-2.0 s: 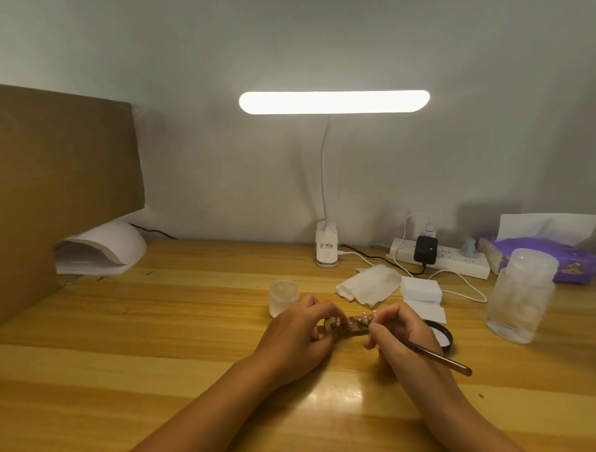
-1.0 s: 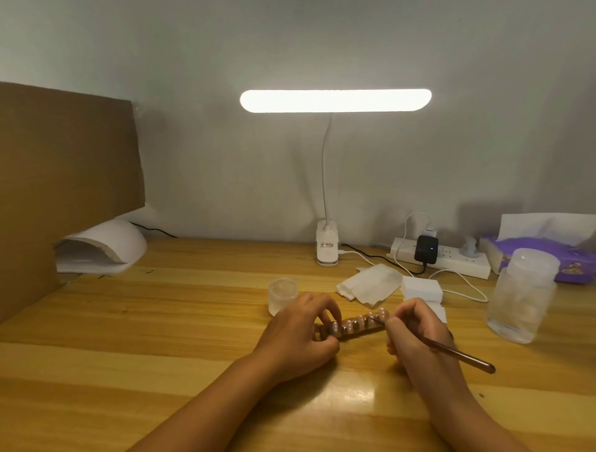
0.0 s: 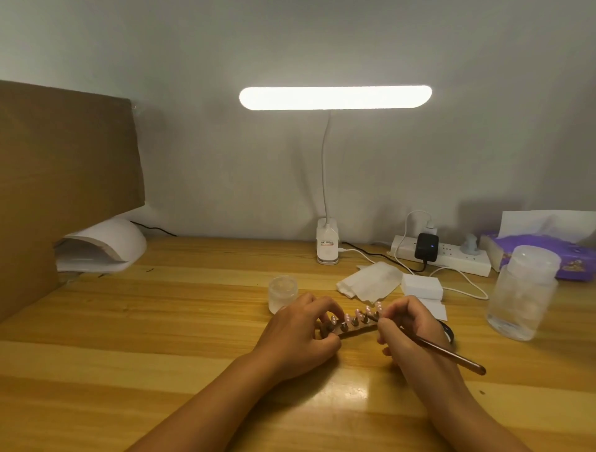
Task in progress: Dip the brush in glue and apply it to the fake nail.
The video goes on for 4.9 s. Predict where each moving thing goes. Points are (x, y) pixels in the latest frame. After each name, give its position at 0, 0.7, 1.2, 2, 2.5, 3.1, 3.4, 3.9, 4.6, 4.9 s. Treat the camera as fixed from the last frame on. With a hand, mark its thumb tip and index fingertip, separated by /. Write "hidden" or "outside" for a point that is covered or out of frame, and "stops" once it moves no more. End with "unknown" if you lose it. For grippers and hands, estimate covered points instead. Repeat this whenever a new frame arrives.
thin bronze nail brush: (429, 344) (429, 339) (432, 341) (421, 342) (438, 343) (427, 348) (431, 346) (401, 351) (418, 329) (434, 329)
left hand: (341, 335)/(348, 315) (343, 335)/(349, 314) (343, 334)/(348, 312) (342, 337)/(350, 313) (342, 336)/(348, 314) (341, 336)/(348, 314) (342, 335)/(347, 314) (346, 337)/(350, 315) (330, 311)/(326, 282) (298, 293)/(258, 262)
right hand: (374, 320)/(377, 319) (381, 313)/(382, 313) (383, 314)/(384, 314) (372, 318)/(374, 318) (378, 320)/(378, 324) (366, 329)/(367, 328) (368, 329)/(369, 330) (350, 333)/(355, 326) (390, 301)/(396, 294) (396, 321)/(432, 284)

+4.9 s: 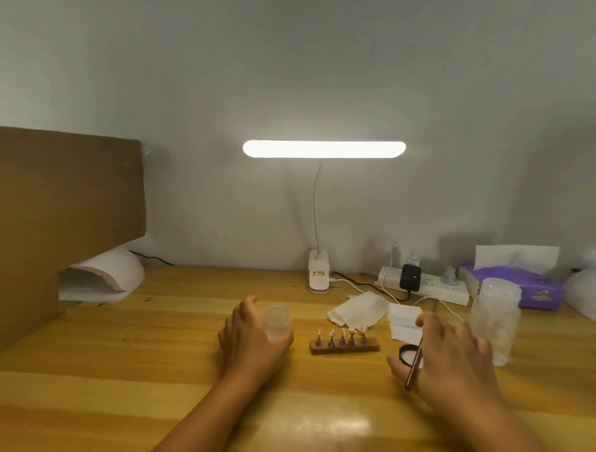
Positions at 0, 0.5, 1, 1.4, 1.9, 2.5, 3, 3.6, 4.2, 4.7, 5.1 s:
thin bronze nail brush: (416, 356) (407, 355) (409, 347) (405, 353) (415, 363) (398, 350) (403, 359) (400, 368) (414, 366) (412, 369) (405, 360)
small translucent glue jar: (277, 322) (307, 316) (347, 353) (349, 362) (359, 373) (362, 376) (358, 375) (358, 379) (354, 371) (355, 375) (347, 361)
black jar lid: (411, 355) (395, 345) (377, 343) (367, 344) (374, 356) (381, 373) (380, 372) (378, 372) (368, 358) (369, 351) (362, 342)
left hand: (291, 323)/(254, 292) (325, 330)/(301, 301) (357, 373)/(355, 329) (386, 383)/(363, 322) (394, 400)/(367, 311) (388, 406)/(360, 327) (391, 398)/(368, 313) (392, 398)/(364, 309) (387, 392)/(360, 308) (390, 389)/(361, 313) (384, 375)/(354, 300)
right hand: (382, 348)/(413, 313) (370, 355)/(394, 320) (370, 356)/(369, 320) (366, 358)/(359, 321) (371, 363)/(359, 336) (367, 351)/(357, 342) (370, 346)/(364, 348) (365, 359)/(349, 342) (368, 355)/(357, 347) (370, 359)/(357, 345) (372, 353)/(354, 333)

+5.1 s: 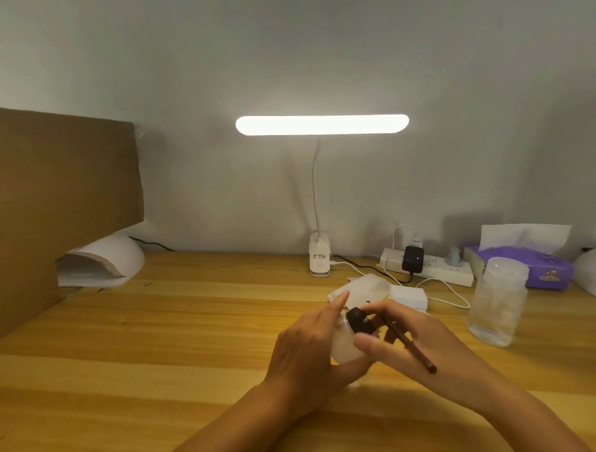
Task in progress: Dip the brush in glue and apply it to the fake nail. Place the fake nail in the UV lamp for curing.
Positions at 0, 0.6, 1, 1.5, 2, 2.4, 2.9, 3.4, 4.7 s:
thin bronze nail brush: (405, 340) (478, 314) (426, 318) (392, 306) (381, 309) (381, 309) (381, 309) (381, 309) hidden
wooden stand with fake nails: (336, 318) (336, 318) (336, 318) (336, 318) (340, 311) (415, 319) outside outside outside
small translucent glue jar: (346, 342) (296, 298) (298, 298) (311, 298) (311, 298) (311, 298) (311, 298) (311, 298) hidden
black jar lid: (359, 322) (303, 282) (298, 283) (311, 284) (311, 284) (311, 284) (311, 284) (311, 284) hidden
left hand: (382, 355)/(353, 281) (325, 301)/(286, 278) (312, 292)/(296, 279) (296, 307)/(289, 294) (320, 328)/(318, 303) (332, 335)/(333, 313) (515, 367)/(512, 368) outside outside
right hand: (370, 333)/(352, 314) (448, 269)/(444, 279) (425, 309)/(419, 304) (393, 308)/(389, 301) (364, 322)/(362, 310) (429, 356)/(431, 348) outside outside outside

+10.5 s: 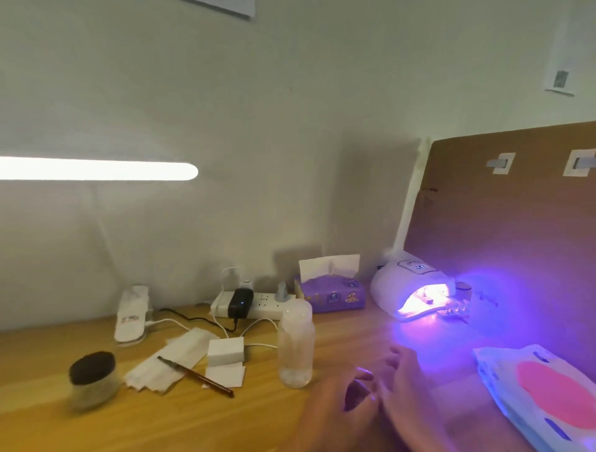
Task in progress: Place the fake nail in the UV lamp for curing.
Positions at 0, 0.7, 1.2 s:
black jar lid: (92, 367) (92, 367) (87, 378)
left hand: (369, 394)/(372, 376) (66, 430)/(17, 401) (113, 396)/(66, 357)
right hand: (377, 380)/(393, 349) (274, 366)/(316, 345) (169, 398)/(155, 385)

